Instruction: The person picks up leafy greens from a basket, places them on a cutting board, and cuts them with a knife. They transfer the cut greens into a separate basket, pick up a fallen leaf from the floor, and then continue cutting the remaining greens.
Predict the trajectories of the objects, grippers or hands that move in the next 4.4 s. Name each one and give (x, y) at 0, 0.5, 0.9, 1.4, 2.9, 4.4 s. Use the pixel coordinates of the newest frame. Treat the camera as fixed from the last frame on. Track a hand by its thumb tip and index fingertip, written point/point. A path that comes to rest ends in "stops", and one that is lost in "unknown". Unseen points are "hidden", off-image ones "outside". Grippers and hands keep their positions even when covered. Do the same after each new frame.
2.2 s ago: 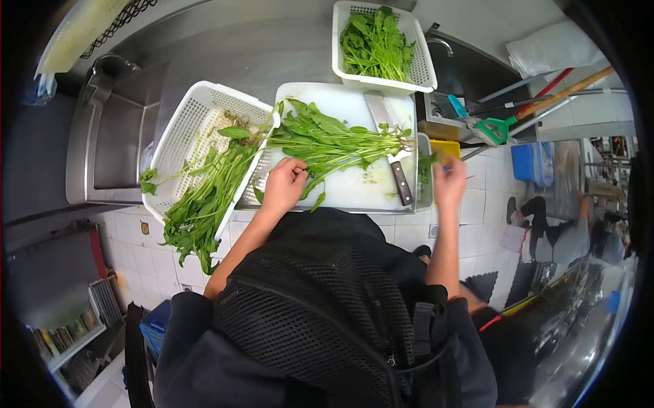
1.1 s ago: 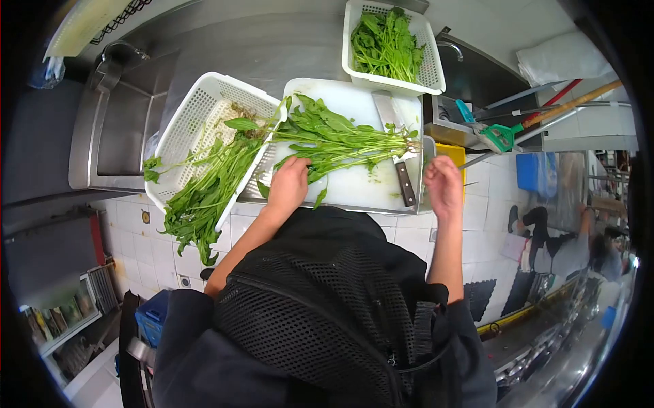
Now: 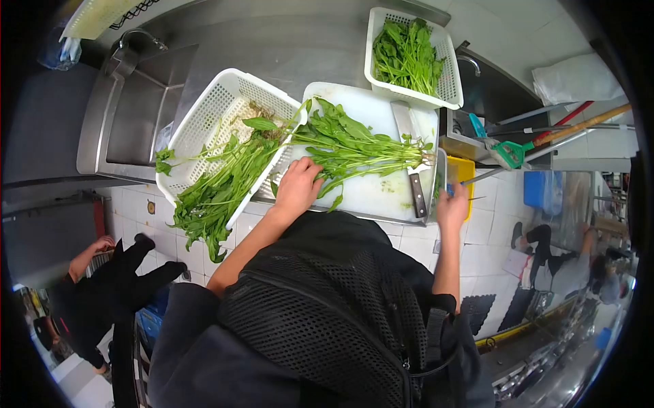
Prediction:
bunch of leafy greens: (349, 146) (345, 145) (347, 145) (366, 149) (353, 145) (355, 144)
left hand: (320, 175)/(319, 165) (317, 176)/(317, 158) (317, 176)/(319, 158) (411, 180)/(419, 161) (310, 157)/(312, 151) (317, 165)/(316, 149)
right hand: (446, 187)/(453, 180) (354, 168)/(354, 164) (432, 157)/(435, 155) (442, 170)/(444, 169) (457, 183)/(463, 177) (466, 193)/(478, 187)

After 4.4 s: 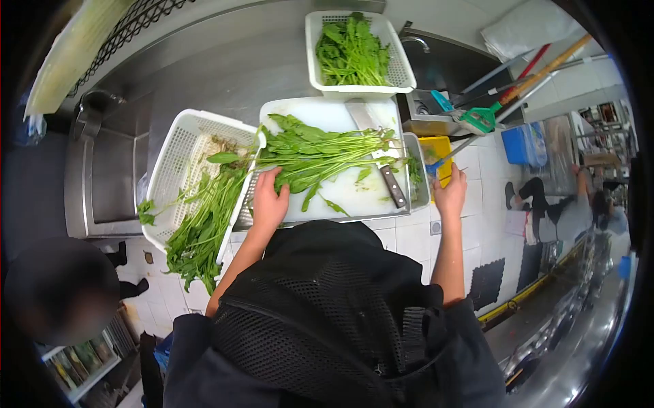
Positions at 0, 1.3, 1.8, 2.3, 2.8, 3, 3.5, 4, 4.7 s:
kitchen knife with dark handle: (376, 151) (372, 154) (402, 206) (405, 188) (371, 166) (371, 161) (393, 181) (391, 160) (399, 159)
left hand: (286, 183)/(281, 168) (353, 159)/(349, 144) (351, 159)/(346, 144) (356, 172)/(355, 146) (351, 170)/(352, 152) (351, 168)/(355, 152) (347, 167)/(351, 152) (341, 165)/(340, 137) (337, 169)/(342, 146)
right hand: (441, 172)/(452, 163) (383, 198)/(388, 186) (416, 243)/(415, 226) (404, 230)/(412, 213) (375, 200)/(382, 190) (373, 194)/(382, 188) (393, 218)/(401, 212) (389, 192)/(396, 186) (398, 195)/(410, 179)

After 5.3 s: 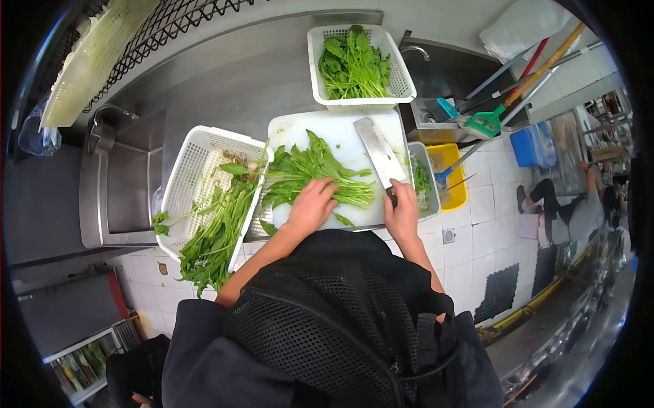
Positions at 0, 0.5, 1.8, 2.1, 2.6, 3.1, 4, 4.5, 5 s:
bunch of leafy greens: (313, 174) (307, 175) (335, 167) (332, 172) (324, 170) (330, 169) (318, 178) (330, 178) (326, 168)
long leafy stem: hidden hidden (277, 144) (277, 144) (277, 144) (287, 133) (282, 118) (314, 126) (318, 172)
left hand: (332, 196)/(336, 184) (280, 199)/(281, 190) (308, 175)/(307, 155) (306, 178)/(307, 162) (296, 182)/(291, 170) (307, 129)/(312, 135) (288, 104)/(305, 113) (317, 137)/(319, 140) (366, 192)/(376, 173)
right hand: (387, 196)/(394, 178) (350, 193)/(340, 167) (367, 185)/(368, 168) (369, 190)/(371, 170) (348, 202)/(356, 167) (362, 196)/(360, 164) (333, 160)/(335, 135) (357, 154)/(353, 147) (381, 177)/(379, 176)

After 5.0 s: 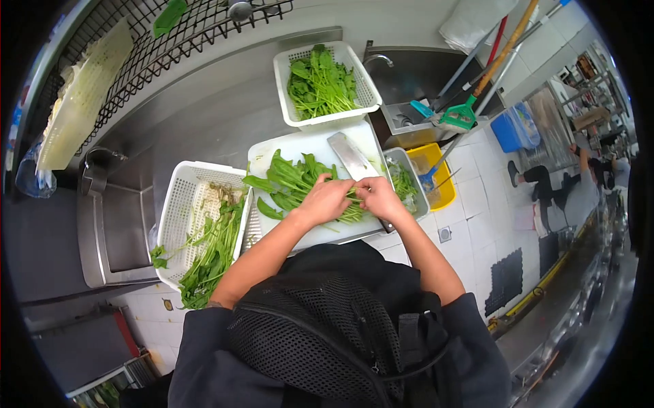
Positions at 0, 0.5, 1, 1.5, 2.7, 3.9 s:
bunch of leafy greens: (305, 187) (302, 188) (315, 197) (309, 192) (337, 137) (318, 83)
left hand: (345, 203)/(352, 184) (346, 195)/(347, 190) (328, 162)/(328, 164) (302, 212)/(303, 204) (290, 197)/(296, 196) (289, 191)/(295, 191)
right hand: (358, 187)/(356, 187) (353, 194)/(350, 187) (416, 171)/(413, 164) (347, 189)/(352, 167) (356, 154)/(334, 137) (355, 67)/(352, 55)

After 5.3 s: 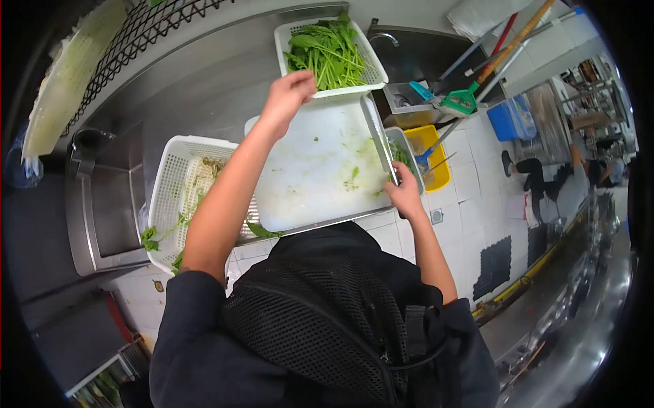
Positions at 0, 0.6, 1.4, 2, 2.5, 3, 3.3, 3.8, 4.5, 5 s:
kitchen knife with dark handle: (382, 150) (406, 145) (431, 172) (449, 193) (367, 176) (413, 167) (364, 152) (357, 151) (367, 154) (359, 155)
bunch of leafy greens: (199, 214) (199, 214) (199, 214) (199, 214) (199, 214) (199, 214) (199, 214) (199, 214) (199, 214) (212, 239)
small leafy sprig: (154, 239) (154, 239) (154, 239) (154, 239) (154, 239) (154, 239) (154, 239) (159, 240) (124, 207) hidden
left hand: (311, 84)/(311, 74) (365, 165)/(365, 156) (379, 152)/(380, 148) (397, 179)/(397, 178) (321, 68)/(332, 57) (168, 159)/(169, 148) (155, 220)/(154, 212) (182, 230)/(181, 229) (163, 200)/(164, 199) (214, 217)/(206, 211)
right hand: (387, 181)/(391, 162) (396, 185)/(407, 168) (423, 199)/(433, 184) (434, 216)/(444, 204) (378, 210)/(376, 192) (413, 184)/(418, 176) (385, 170)/(388, 158) (371, 180)/(375, 167) stops

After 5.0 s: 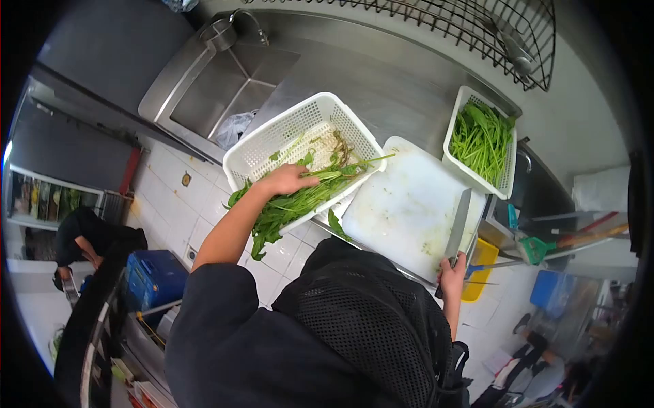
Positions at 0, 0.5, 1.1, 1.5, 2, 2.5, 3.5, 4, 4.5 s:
kitchen knife with dark handle: (456, 235) (457, 231) (457, 234) (458, 234) (479, 269) (477, 262) (478, 266) (460, 212) (442, 197)
bunch of leafy greens: (296, 197) (301, 193) (282, 153) (317, 122) (422, 214) (417, 225) (411, 226) stops
left hand: (314, 182)/(307, 171) (317, 202)/(312, 178) (286, 147)/(305, 137) (313, 133)/(344, 123) (449, 230)/(457, 219) (436, 246)/(452, 224) (429, 217)/(440, 196) (402, 192)/(409, 188) (314, 207)/(319, 198)
right hand: (445, 257)/(452, 250) (444, 257)/(451, 249) (444, 257)/(452, 250) (444, 258)/(452, 251) (466, 279)/(466, 277) (456, 290)/(465, 283) (465, 285)/(469, 284) (465, 253)/(473, 229) (461, 227)/(464, 205)

